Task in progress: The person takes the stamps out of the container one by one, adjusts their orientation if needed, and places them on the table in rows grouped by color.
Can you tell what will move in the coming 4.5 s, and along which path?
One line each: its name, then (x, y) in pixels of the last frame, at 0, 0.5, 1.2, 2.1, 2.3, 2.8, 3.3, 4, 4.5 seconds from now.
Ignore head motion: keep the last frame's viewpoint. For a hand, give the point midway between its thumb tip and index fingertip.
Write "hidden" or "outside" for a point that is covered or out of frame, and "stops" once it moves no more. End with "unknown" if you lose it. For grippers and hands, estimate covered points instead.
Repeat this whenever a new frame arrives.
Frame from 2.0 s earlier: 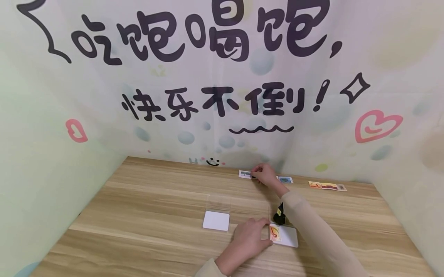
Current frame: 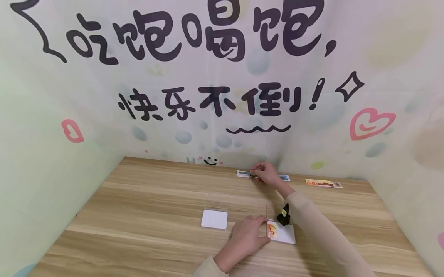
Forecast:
right hand: (251, 171) (253, 172) (256, 174) (260, 181) (261, 182) (265, 185) (268, 189) (271, 193) (272, 196)

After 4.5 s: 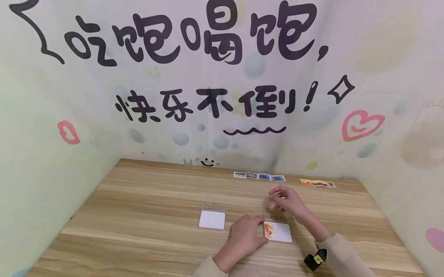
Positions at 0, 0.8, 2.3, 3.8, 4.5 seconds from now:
right hand: (269, 196) (272, 203) (276, 223) (273, 234) (277, 227)

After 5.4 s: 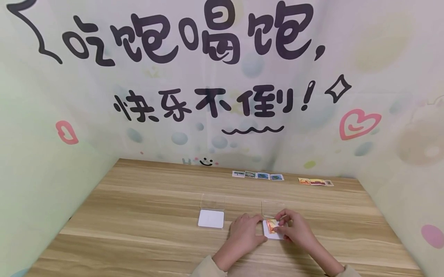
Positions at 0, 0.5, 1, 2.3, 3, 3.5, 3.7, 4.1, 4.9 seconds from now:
orange and yellow stamp: (273, 226) (273, 226) (275, 222) (281, 215) (278, 217) (277, 218) (277, 217) (280, 216) (282, 214)
right hand: (274, 224) (275, 224) (277, 223) (282, 216) (282, 217) (282, 218) (283, 217) (284, 215) (286, 211)

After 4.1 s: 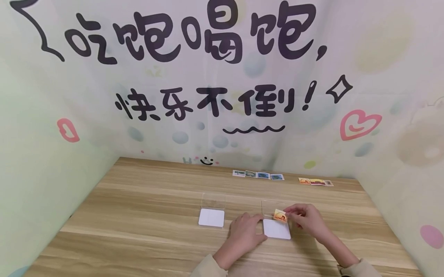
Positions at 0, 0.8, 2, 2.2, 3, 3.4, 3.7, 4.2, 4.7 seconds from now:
orange and yellow stamp: (280, 215) (283, 213) (287, 209) (287, 209) (290, 206) (290, 205) (290, 203) (290, 202) (292, 199)
right hand: (285, 214) (286, 211) (290, 207) (291, 207) (293, 204) (293, 203) (294, 202) (293, 201) (295, 198)

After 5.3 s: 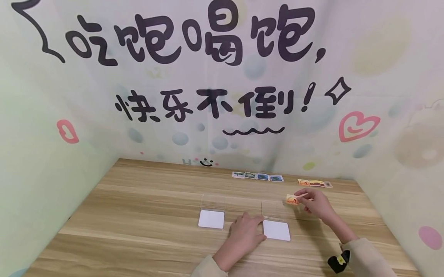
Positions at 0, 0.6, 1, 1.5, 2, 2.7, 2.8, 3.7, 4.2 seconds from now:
orange and yellow stamp: (292, 199) (293, 198) (293, 197) (294, 195) (295, 195) (296, 194) (296, 193) (296, 190) (297, 188)
right hand: (295, 198) (296, 196) (297, 195) (297, 193) (298, 192) (299, 191) (300, 191) (299, 188) (300, 186)

